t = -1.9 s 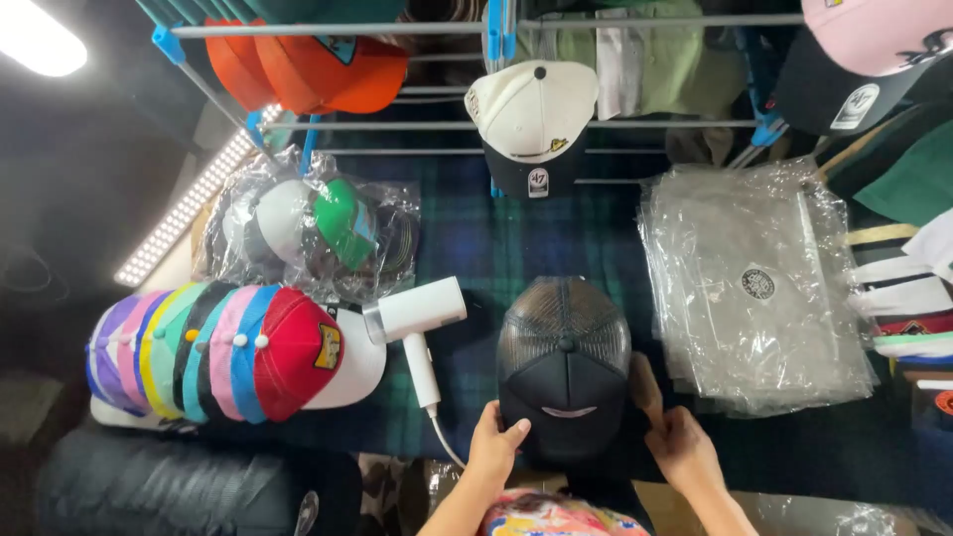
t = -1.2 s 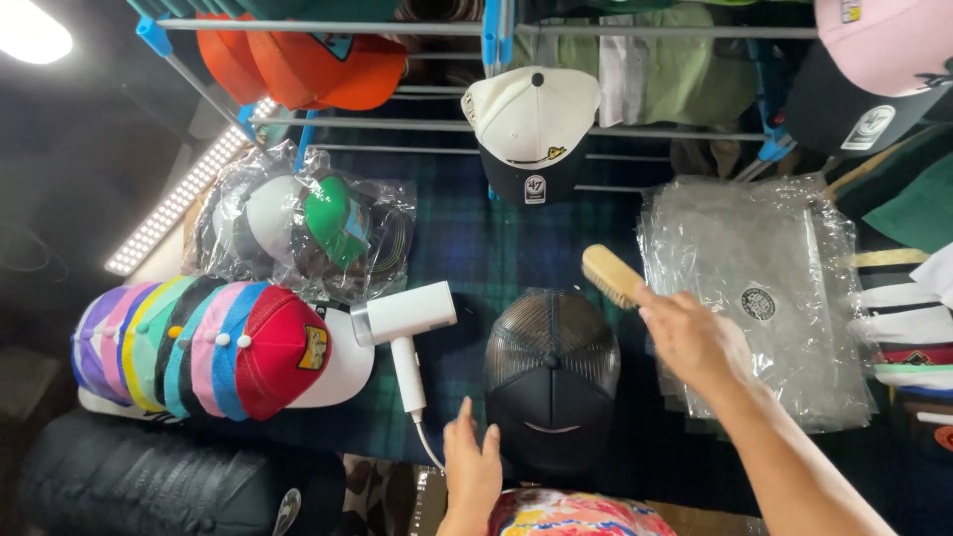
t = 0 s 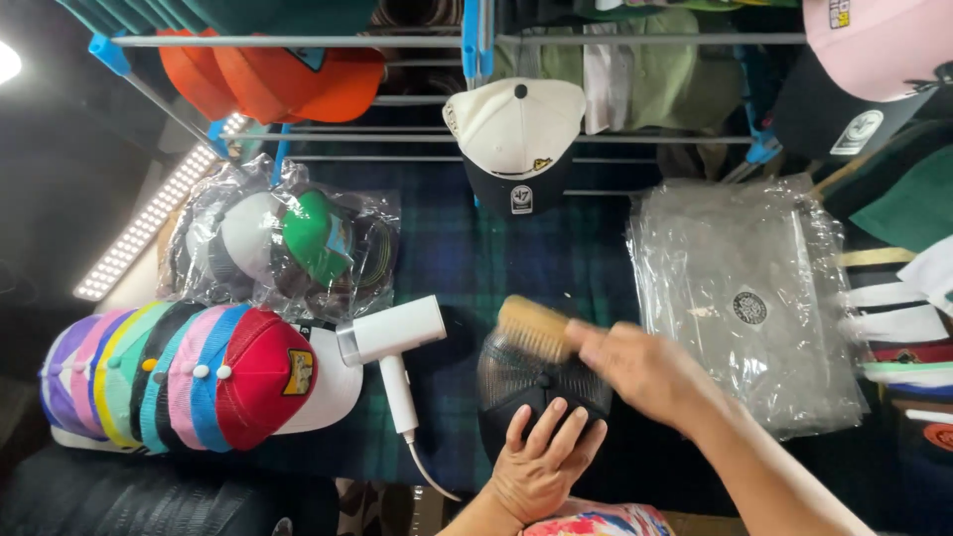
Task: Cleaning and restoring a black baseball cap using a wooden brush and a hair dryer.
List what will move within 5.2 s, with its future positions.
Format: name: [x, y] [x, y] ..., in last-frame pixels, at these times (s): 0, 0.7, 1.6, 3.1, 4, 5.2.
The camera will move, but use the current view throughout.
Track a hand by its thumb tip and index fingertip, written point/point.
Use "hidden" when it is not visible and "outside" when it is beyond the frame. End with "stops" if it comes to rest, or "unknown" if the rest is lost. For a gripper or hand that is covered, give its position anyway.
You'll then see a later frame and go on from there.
wooden brush: [542, 329] [577, 322] [572, 317] [630, 393] [582, 390] [628, 393]
left hand: [589, 446]/[603, 427] [592, 446]/[605, 426] [610, 516]/[605, 426] [537, 405]/[519, 365] stops
right hand: [590, 353]/[572, 327] [629, 372]/[608, 335] [619, 368]/[601, 333] [636, 442]/[621, 441] [602, 443]/[616, 429] [640, 412]/[630, 432]

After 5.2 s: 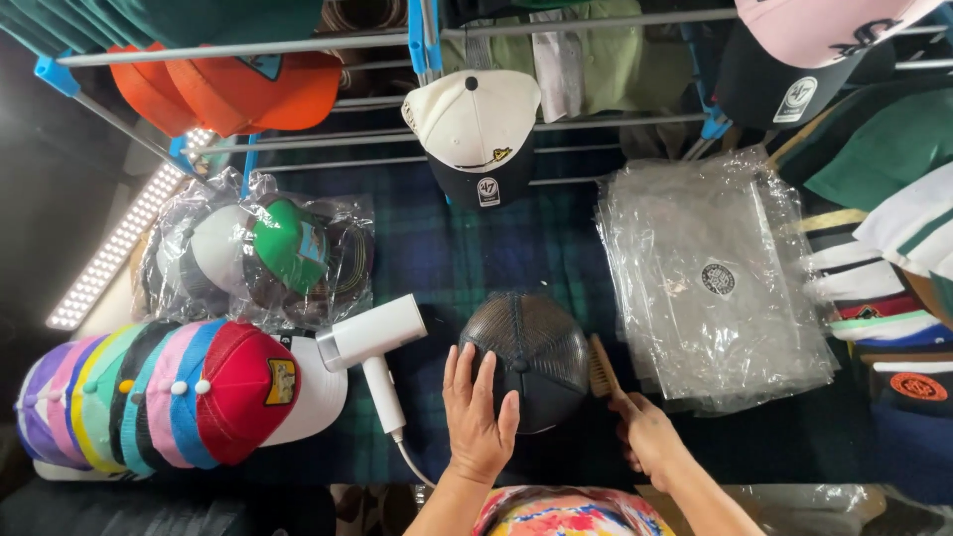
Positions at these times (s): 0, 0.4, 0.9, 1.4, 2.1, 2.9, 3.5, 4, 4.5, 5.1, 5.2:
wooden brush: [605, 372] [616, 368] [607, 368] [607, 377] [605, 371] [547, 312] [587, 305] [589, 325] [606, 367] [586, 384] [545, 358]
left hand: [511, 394]/[491, 357] [510, 396]/[492, 358] [514, 394]/[493, 357] [527, 398]/[509, 365] [532, 391]/[517, 363] [529, 396]/[516, 367] [528, 395]/[518, 368] [527, 393]/[516, 365] [526, 396]/[517, 366] [586, 445]/[562, 392] [566, 405]/[541, 365]
right hand: [617, 389]/[610, 410] [628, 402]/[616, 421] [623, 389]/[612, 409] [622, 409]/[605, 424] [622, 401]/[608, 412] [583, 344]/[593, 357] [612, 324]/[623, 340] [610, 349]/[614, 361] [623, 396]/[612, 405] [587, 443]/[602, 422] [558, 431]/[565, 417]

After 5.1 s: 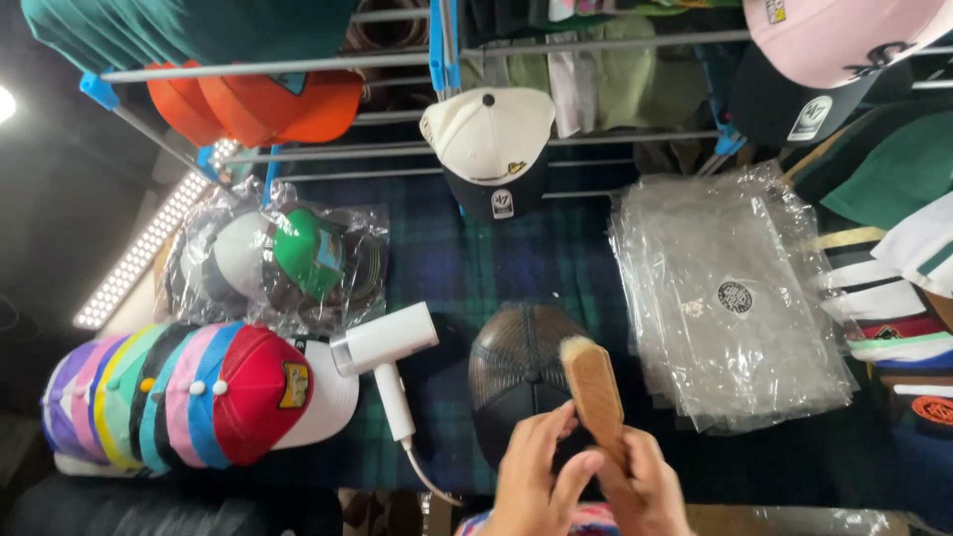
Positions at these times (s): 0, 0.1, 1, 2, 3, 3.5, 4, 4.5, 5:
wooden brush: [594, 396] [554, 369] [519, 291] [474, 317] [452, 389] [458, 393] [474, 322] [464, 336] [524, 321]
left hand: [594, 457]/[570, 403] [574, 416]/[550, 376] [484, 302]/[498, 300] [440, 338]/[450, 333] [446, 422]/[440, 407] [457, 436]/[444, 403] [446, 373]/[455, 326] [435, 376]/[447, 358] [492, 354]/[506, 324]
right hand: [595, 456]/[610, 436] [565, 443]/[572, 429] [540, 426]/[532, 415] [541, 428]/[532, 420] [536, 395]/[543, 350] [534, 395]/[540, 350] [533, 407]/[541, 402] stops

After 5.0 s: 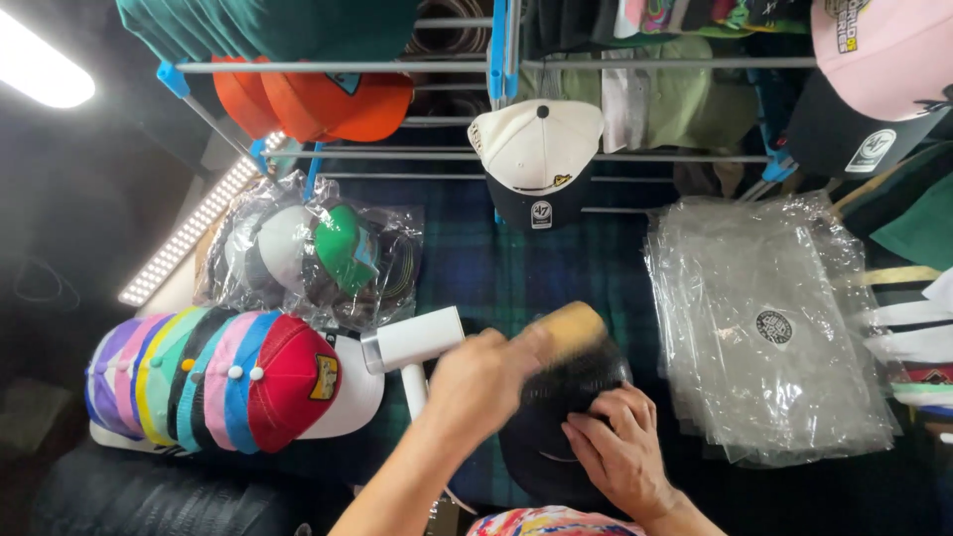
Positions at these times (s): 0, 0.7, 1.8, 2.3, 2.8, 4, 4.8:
wooden brush: [563, 333] [591, 348] [474, 408] [522, 391] [575, 370] [514, 323] [541, 297]
left hand: [528, 363]/[543, 334] [557, 380]/[567, 345] [469, 445]/[460, 420] [516, 451]/[499, 405] [551, 417]/[555, 377] [479, 369]/[489, 324] [500, 331]/[518, 292]
right hand: [568, 427]/[573, 419] [567, 416]/[573, 414] [581, 395]/[585, 351] [590, 391]/[591, 351] [605, 389]/[602, 359] [613, 387]/[616, 358] [653, 402]/[642, 390]

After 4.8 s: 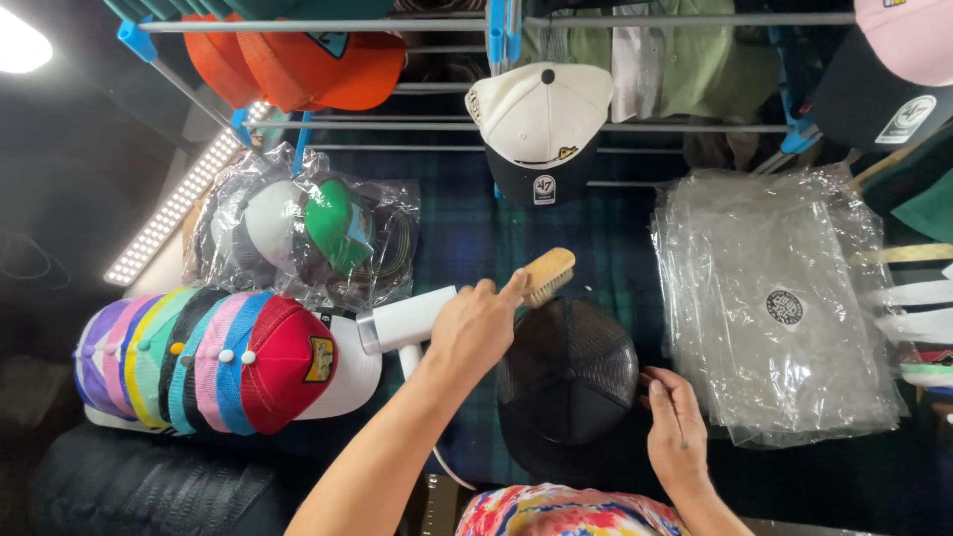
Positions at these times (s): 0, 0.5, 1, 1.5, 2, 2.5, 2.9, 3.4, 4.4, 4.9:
wooden brush: [543, 277] [510, 298] [551, 286] [534, 294] [571, 305] [513, 294] [540, 286] [482, 317] [486, 382] [586, 288]
left hand: [501, 312]/[520, 272] [476, 322]/[491, 307] [515, 294]/[528, 288] [490, 303]/[499, 306] [519, 333]/[543, 309] [474, 305]/[480, 307] [507, 310]/[513, 287] [465, 358]/[458, 339] [516, 420]/[506, 427] [527, 439]/[499, 411]
right hand: [658, 385]/[647, 372] [662, 392]/[651, 378] [562, 422]/[566, 421] [564, 421]/[567, 419] [565, 424]/[567, 423] [565, 424]/[564, 420] [566, 427]/[565, 420] [569, 424]/[567, 419] [532, 478]/[537, 421] [624, 318]/[611, 287]

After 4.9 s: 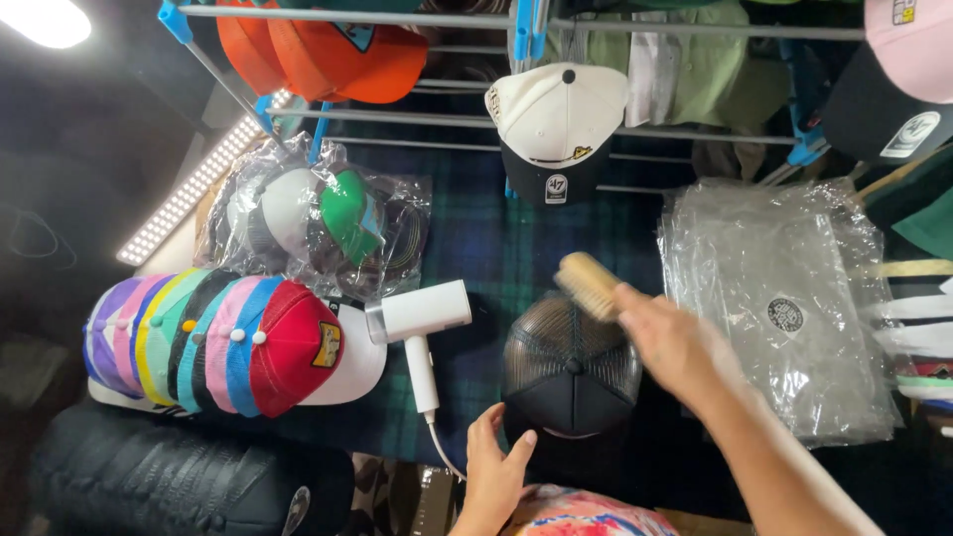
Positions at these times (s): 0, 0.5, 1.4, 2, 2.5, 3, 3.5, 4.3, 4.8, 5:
wooden brush: [593, 287] [599, 277] [606, 301] [583, 307] [643, 376] [539, 456] [643, 471] [611, 474] [608, 474] [583, 454]
left hand: [528, 435]/[501, 407] [535, 442]/[501, 408] [610, 437]/[626, 415] [613, 430]/[624, 412] [613, 426]/[615, 408] [471, 413]/[516, 422] [509, 426]/[516, 433] stops
right hand: [629, 317]/[617, 287] [627, 287]/[628, 288] [645, 333]/[636, 297] [624, 337]/[619, 306] [660, 424]/[660, 402] [571, 491]/[576, 461] [662, 518]/[683, 498] [639, 507]/[652, 498] [636, 507]/[654, 504] [611, 483]/[630, 482]

